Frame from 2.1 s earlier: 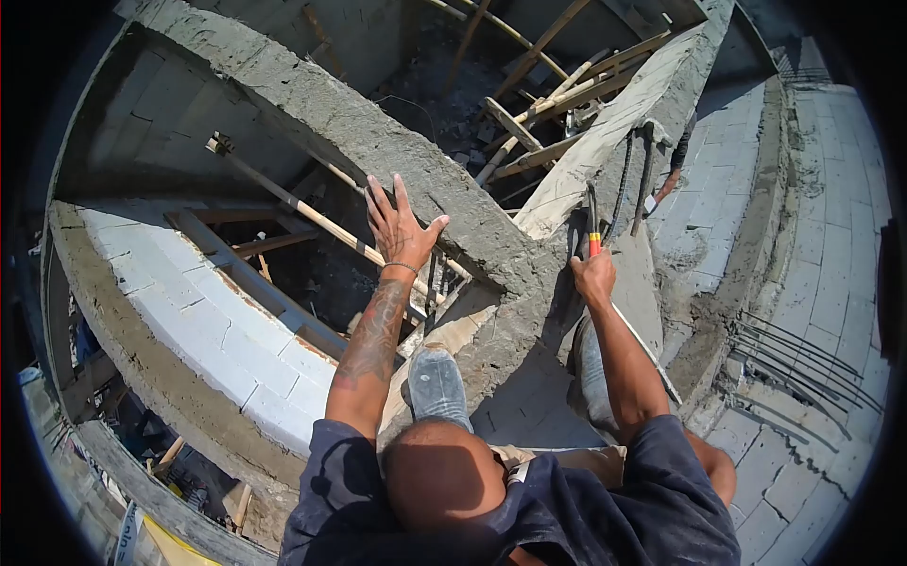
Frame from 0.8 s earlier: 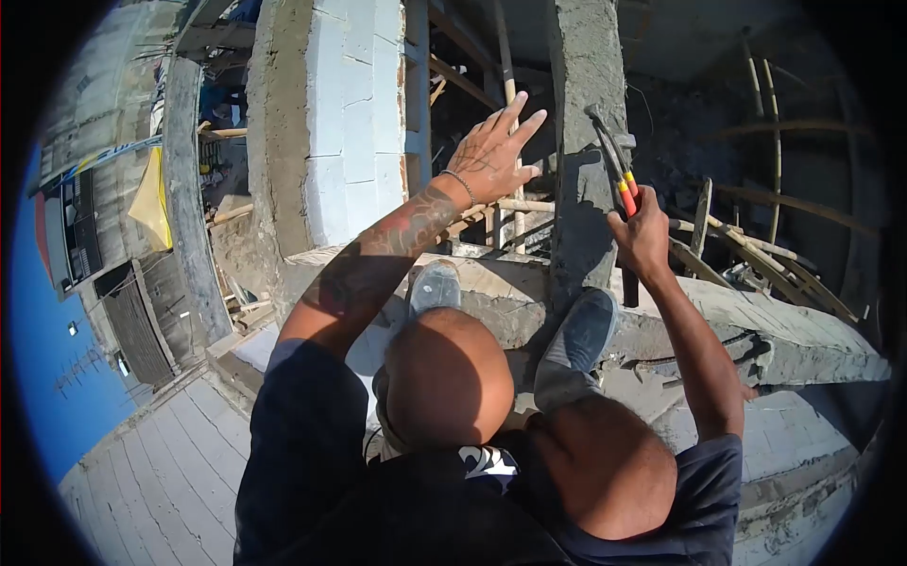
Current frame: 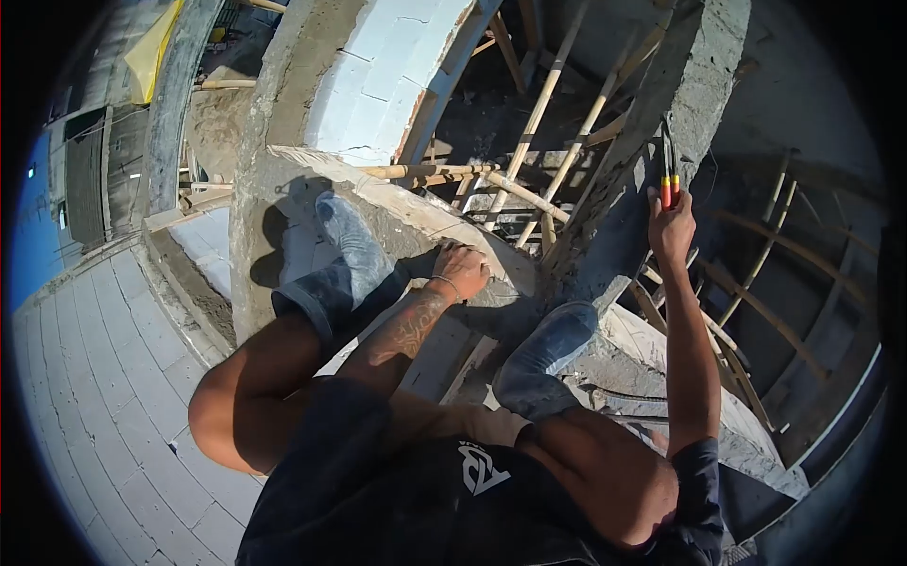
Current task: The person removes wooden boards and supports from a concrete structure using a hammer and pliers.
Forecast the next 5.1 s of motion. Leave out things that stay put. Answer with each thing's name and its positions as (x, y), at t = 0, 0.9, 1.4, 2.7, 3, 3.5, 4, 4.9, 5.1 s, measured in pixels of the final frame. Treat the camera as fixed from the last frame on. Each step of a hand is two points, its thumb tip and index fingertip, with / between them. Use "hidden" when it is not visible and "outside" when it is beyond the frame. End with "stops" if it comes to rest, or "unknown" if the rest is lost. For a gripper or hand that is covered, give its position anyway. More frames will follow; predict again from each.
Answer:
pliers with red and yellow handles: (669, 173) (678, 248) (618, 253) (698, 110) (690, 111) stops
blue steel pry bar: (633, 398) (633, 398) (633, 398) (672, 399) (662, 401) (651, 398) (645, 250) (540, 234) (562, 236)
left hand: (489, 272)/(483, 261) (539, 242)/(530, 235) (641, 249)/(644, 233) (687, 127)/(677, 88) (591, 204)/(583, 176) (570, 261)/(578, 245) (621, 259)/(621, 246) (476, 235)/(470, 235) (457, 221)/(455, 219)
right hand: (654, 190)/(674, 193) (657, 264)/(670, 263) (592, 294)/(612, 270) (671, 387)/(681, 396) (658, 394)/(670, 410) (646, 396)/(650, 404) (637, 318)/(650, 307) (593, 268)/(593, 261) (599, 248)/(599, 243)

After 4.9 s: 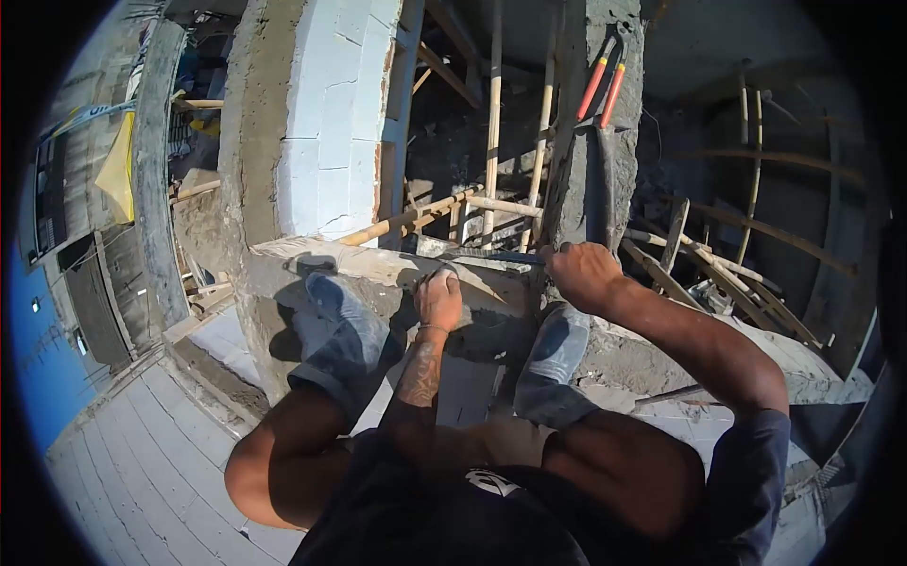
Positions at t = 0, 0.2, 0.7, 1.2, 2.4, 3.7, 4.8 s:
blue steel pry bar: (507, 258) (516, 251) (528, 307) (515, 325) (513, 305) (407, 206) (458, 264)
left hand: (453, 276)/(450, 277) (434, 267)/(432, 265) (458, 292)/(453, 293) (360, 305)/(359, 310) (464, 229)/(465, 233) (428, 196)/(439, 207) (437, 244)/(448, 251)
right hand: (563, 275)/(561, 268) (562, 254)/(561, 249) (580, 334)/(573, 316) (575, 328)/(566, 311) (554, 324)/(553, 316) (544, 193)/(545, 166) (627, 269)/(627, 269)

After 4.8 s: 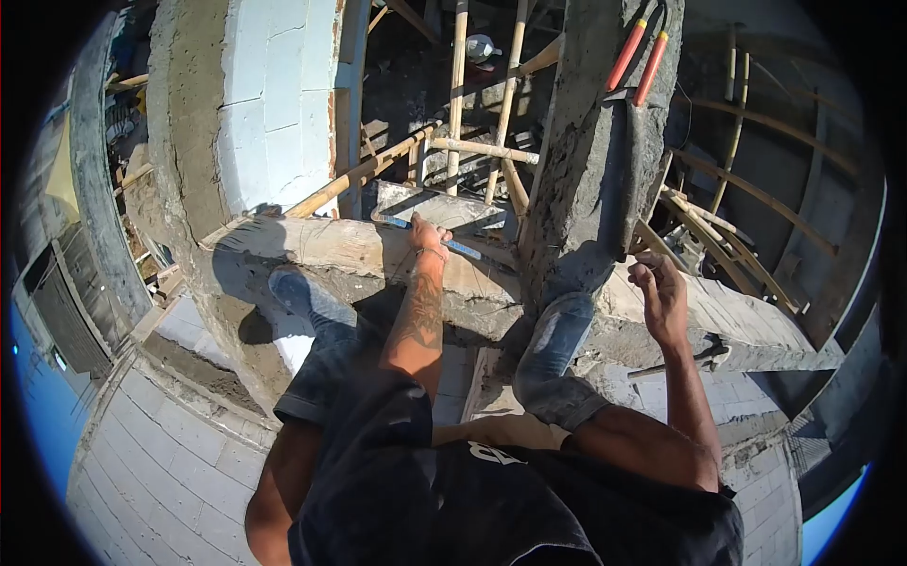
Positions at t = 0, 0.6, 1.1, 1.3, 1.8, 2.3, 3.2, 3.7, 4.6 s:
blue steel pry bar: (439, 239) (415, 223) (466, 177) (525, 146) (503, 204) (478, 234) (475, 229) (476, 216) (446, 217)
left hand: (411, 212)/(424, 218) (393, 226)/(382, 220) (500, 171)/(489, 151) (546, 170)/(543, 164) (502, 281)/(491, 279) (420, 248)/(410, 244) (418, 246)/(410, 243) (473, 223)/(464, 206) (397, 235)/(389, 235)
right hand: (642, 267)/(638, 262) (392, 216)/(405, 216) (436, 154)/(449, 164) (489, 121)/(513, 146) (466, 165)/(483, 175) (438, 209)/(450, 213) (470, 195)/(470, 215) (481, 194)/(475, 203) (469, 237)/(483, 236)

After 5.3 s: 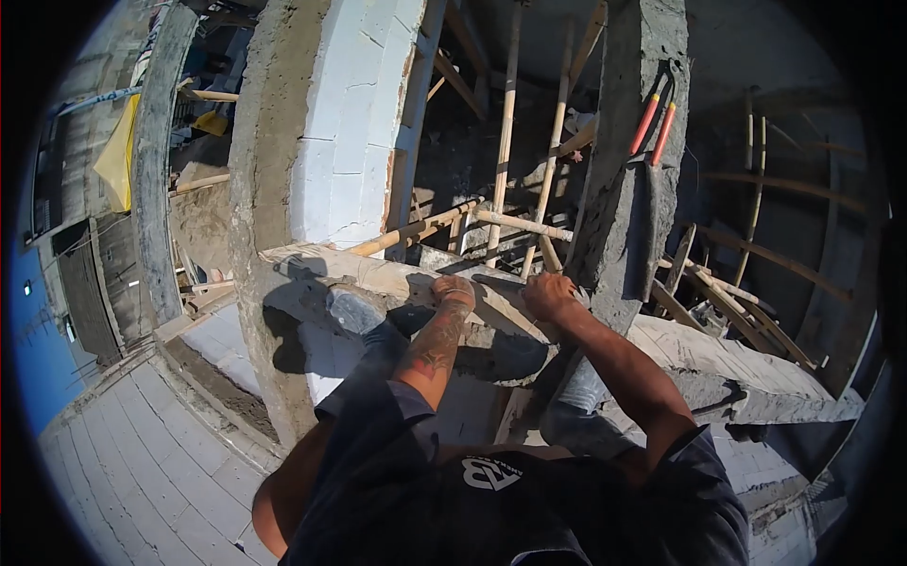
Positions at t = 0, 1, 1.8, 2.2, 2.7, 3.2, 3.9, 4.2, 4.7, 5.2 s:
blue steel pry bar: (505, 283) (480, 307) (478, 291) (460, 285) (493, 291) (511, 277) (494, 267) (458, 283) (394, 217) (497, 243)
left hand: (439, 280)/(439, 285) (440, 305)/(436, 302) (453, 287)/(437, 288) (421, 356)/(426, 338) (483, 297)/(488, 286) (502, 276)/(496, 270) (473, 267)/(478, 253) (381, 264)/(374, 264) (361, 258)/(360, 275) (277, 295)/(268, 276)
right hand: (525, 296)/(539, 290) (494, 318)/(505, 320) (493, 306)/(499, 303) (486, 299)/(489, 298) (517, 310)/(514, 300) (520, 274)/(513, 263) (493, 275)/(497, 262) (492, 298)/(498, 288) (409, 243)/(426, 246) (547, 260)/(555, 245)

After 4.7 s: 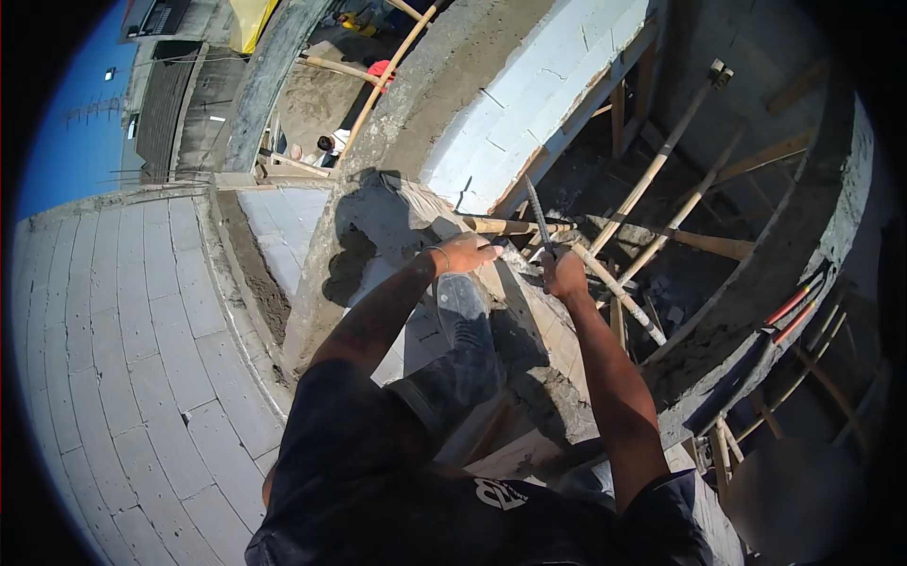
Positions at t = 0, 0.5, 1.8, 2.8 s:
blue steel pry bar: (543, 229) (643, 334) (631, 436) (582, 355)
left hand: (497, 251)/(482, 264) (416, 254)/(411, 224) (579, 399)/(593, 371) (596, 351)/(591, 369)
right hand: (544, 263)/(555, 273) (672, 376)/(682, 365) (656, 487)/(659, 470) (735, 386)/(754, 381)

